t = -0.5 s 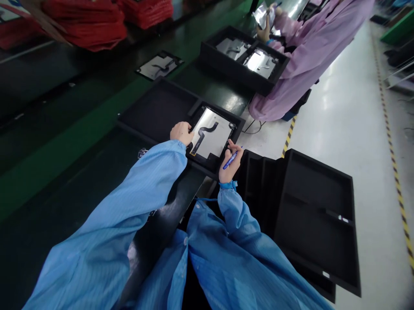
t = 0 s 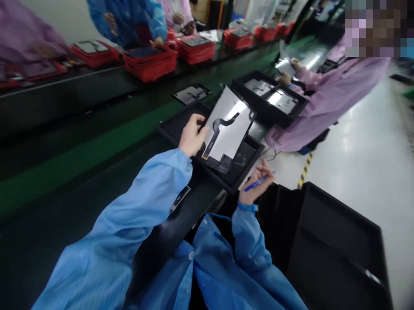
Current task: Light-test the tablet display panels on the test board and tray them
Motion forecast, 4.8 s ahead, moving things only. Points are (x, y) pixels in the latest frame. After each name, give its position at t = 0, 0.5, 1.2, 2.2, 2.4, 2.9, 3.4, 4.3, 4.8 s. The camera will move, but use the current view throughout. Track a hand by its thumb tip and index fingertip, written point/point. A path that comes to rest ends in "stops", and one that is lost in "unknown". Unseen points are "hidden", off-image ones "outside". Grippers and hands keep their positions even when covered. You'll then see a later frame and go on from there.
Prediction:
blue pen: (257, 183) (198, 193) (143, 222) (140, 203) (124, 203) (139, 205) (173, 201) stops
tablet display panel with flex cable: (226, 129) (101, 211) (110, 216) (112, 216) (113, 222) (93, 235) (115, 219) stops
test circuit board: (180, 198) (180, 198) (180, 198) (180, 198) (180, 198) (180, 198) (166, 198) stops
left hand: (204, 128)/(204, 120) (77, 230)/(72, 226) (98, 225)/(97, 209) (111, 232)/(102, 208) (115, 237)/(104, 211) (119, 220)/(127, 213) (148, 207)/(150, 203) (152, 210)/(152, 210) (151, 210)/(152, 210)
right hand: (256, 172)/(261, 170) (189, 180)/(181, 178) (111, 235)/(128, 231) (115, 199)/(117, 199) (101, 208)/(107, 198) (109, 219)/(120, 204) (162, 198)/(158, 187) (162, 199)/(160, 193) (163, 199)/(160, 193)

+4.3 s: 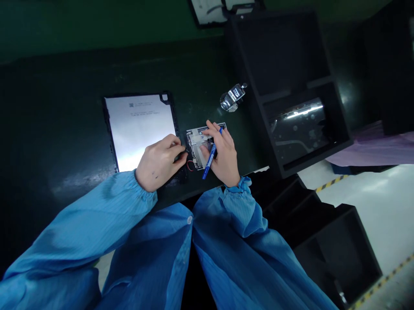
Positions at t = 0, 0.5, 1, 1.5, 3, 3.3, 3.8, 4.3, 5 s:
blue pen: (212, 156) (212, 155) (209, 145) (211, 141) (206, 152) (242, 141) (226, 146) (226, 147) (236, 147)
tablet display panel with flex cable: (142, 138) (142, 137) (142, 137) (143, 142) (146, 151) (124, 152) (122, 152) (127, 150) (139, 155)
left hand: (186, 151)/(184, 150) (185, 150)/(184, 150) (185, 149)/(185, 150) (181, 145)/(179, 137) (98, 144)/(123, 133) (74, 152)/(84, 148) (88, 158)/(77, 149) (74, 154)/(96, 142) (84, 152)/(110, 142)
right hand: (203, 144)/(201, 135) (203, 145)/(202, 135) (193, 139)/(205, 123) (190, 139)/(205, 113) (180, 135)/(174, 105) (225, 125)/(222, 119) (218, 133)/(213, 136) (217, 134)/(214, 137) (226, 130)/(219, 128)

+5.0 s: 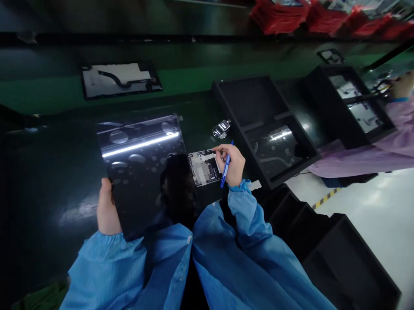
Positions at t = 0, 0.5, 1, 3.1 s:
blue pen: (227, 165) (219, 168) (221, 183) (259, 193)
tablet display panel with flex cable: (148, 177) (146, 181) (160, 176) hidden
left hand: (106, 176)/(127, 167) (111, 178)/(105, 172) (121, 177)/(137, 169) unknown
right hand: (218, 153)/(213, 151) (212, 157)/(213, 163) (199, 182)/(216, 141) (227, 181)/(227, 177)

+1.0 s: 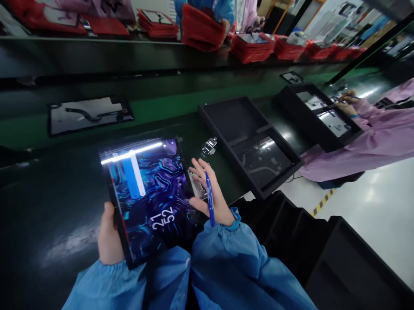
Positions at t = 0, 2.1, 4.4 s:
blue pen: (210, 199) (242, 205) (211, 142)
right hand: (189, 200)/(201, 160) (212, 196)/(213, 193) (199, 127)/(192, 131)

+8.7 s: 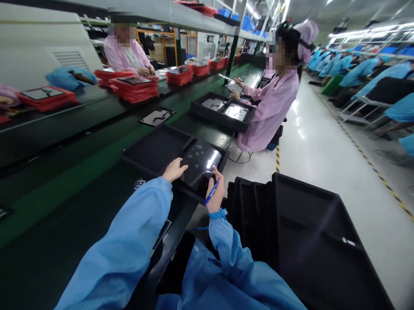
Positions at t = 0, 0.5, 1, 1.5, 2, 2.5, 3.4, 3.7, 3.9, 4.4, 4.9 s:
blue pen: (213, 191) (163, 198) (133, 231) (147, 238) (114, 287) (111, 293) (37, 272) (95, 237) (129, 222) (136, 220) (136, 220)
tablet display panel with flex cable: (201, 165) (63, 209) outside outside (35, 305) (41, 297) outside outside (50, 290) (58, 284) (61, 280)
test circuit board: (162, 234) (162, 234) (151, 232) (138, 230) (121, 240) (121, 240) (121, 240) (121, 240) (124, 237) (131, 234) (131, 233)
left hand: (187, 165)/(185, 162) (105, 215)/(118, 208) unknown
right hand: (212, 179)/(212, 173) (148, 198)/(155, 174) (94, 234)/(100, 215) (132, 248)/(125, 225) (66, 309)/(87, 296) outside/(95, 308) outside/(31, 279) (67, 265)/(81, 246) (110, 227)/(114, 224) (119, 225)/(121, 225) (120, 226)/(121, 225)

